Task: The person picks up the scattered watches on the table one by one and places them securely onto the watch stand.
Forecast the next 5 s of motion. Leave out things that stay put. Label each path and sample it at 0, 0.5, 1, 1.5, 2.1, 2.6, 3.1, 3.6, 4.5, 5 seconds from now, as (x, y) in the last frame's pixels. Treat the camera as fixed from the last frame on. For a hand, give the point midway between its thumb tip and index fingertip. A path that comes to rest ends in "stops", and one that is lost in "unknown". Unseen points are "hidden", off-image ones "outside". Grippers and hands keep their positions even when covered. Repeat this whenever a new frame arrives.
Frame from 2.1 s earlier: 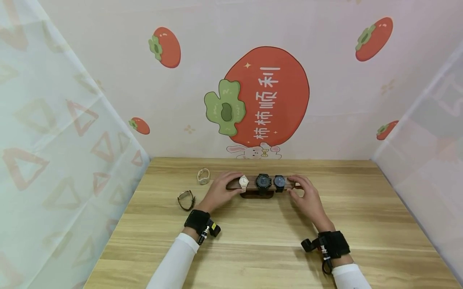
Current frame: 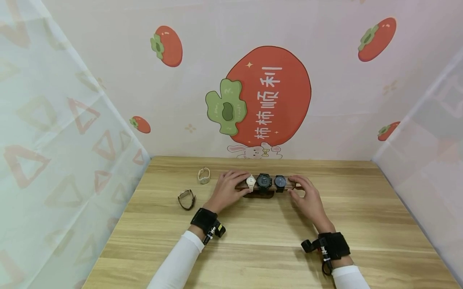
cream wristwatch: (204, 177) (204, 177) (204, 177) (204, 177) (205, 176) (205, 177) (209, 180) (215, 187) (227, 194) (238, 197)
left hand: (248, 183) (248, 182) (234, 172) (210, 170) (202, 178) (201, 181) (205, 182) (211, 187) (221, 197) (235, 202)
right hand: (287, 185) (287, 185) (287, 185) (287, 186) (287, 185) (287, 185) (287, 185) (287, 185) (283, 188) (269, 195)

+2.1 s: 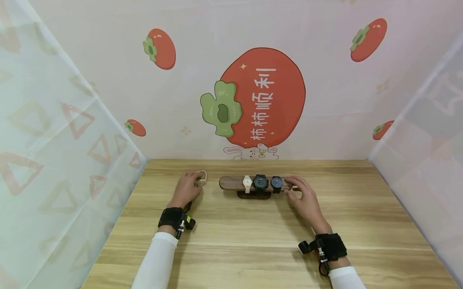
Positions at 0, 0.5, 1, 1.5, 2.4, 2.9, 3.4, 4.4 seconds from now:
cream wristwatch: (201, 178) (201, 179) (205, 182) (211, 189) (223, 196) (234, 198) (244, 200) (249, 196)
left hand: (199, 180) (198, 183) (202, 184) (207, 189) (218, 199) (231, 203) (242, 202) (244, 197)
right hand: (283, 186) (283, 186) (284, 186) (283, 186) (280, 188) (265, 196) (252, 201) (250, 200)

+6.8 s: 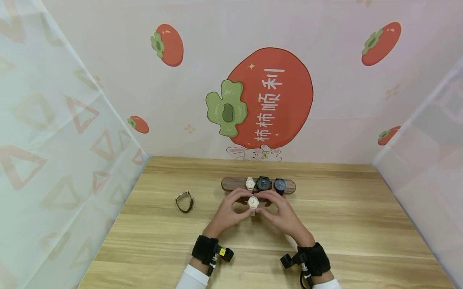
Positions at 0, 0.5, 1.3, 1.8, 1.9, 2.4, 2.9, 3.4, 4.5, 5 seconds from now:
cream wristwatch: (253, 203) (253, 205) (250, 205) (241, 201) (238, 201) (225, 195) (217, 189) (215, 183) (224, 183) (226, 183)
left hand: (251, 204) (251, 207) (247, 207) (238, 204) (235, 202) (223, 196) (214, 191) (213, 185) (221, 184) (223, 184)
right hand: (252, 204) (275, 189) (287, 188) stops

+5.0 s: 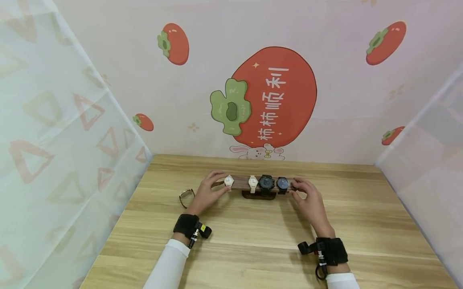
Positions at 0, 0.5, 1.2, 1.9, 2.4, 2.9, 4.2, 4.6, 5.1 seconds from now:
cream wristwatch: (229, 181) (232, 181) (236, 182) (238, 182) (240, 182) stops
left hand: (227, 182) (229, 182) (233, 182) (236, 182) (238, 183) (240, 183) (241, 183) (237, 182) (222, 183)

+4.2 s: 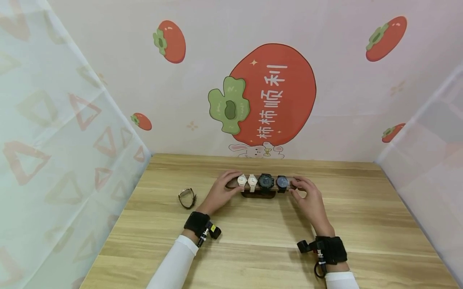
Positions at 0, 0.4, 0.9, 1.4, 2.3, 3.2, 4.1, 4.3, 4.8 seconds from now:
brown-strapped wristwatch: (187, 198) (187, 198) (187, 198) (187, 198) (188, 198) (190, 200) (209, 202) (213, 203) (226, 204)
left hand: (240, 182) (236, 181) (221, 182) (204, 184) (185, 191) (187, 193) (207, 195) (211, 196) (225, 197)

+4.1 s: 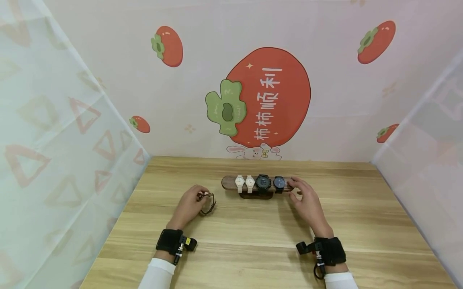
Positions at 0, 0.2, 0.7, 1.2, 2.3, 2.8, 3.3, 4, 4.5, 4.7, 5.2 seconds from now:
brown-strapped wristwatch: (207, 203) (211, 203) (224, 205) (236, 207) (253, 204) (252, 205) (252, 204) (252, 202) stops
left hand: (205, 196) (210, 196) (223, 198) (234, 201) (252, 197) (249, 199) stops
right hand: (286, 189) (286, 189) (284, 188) (270, 192) (253, 198) stops

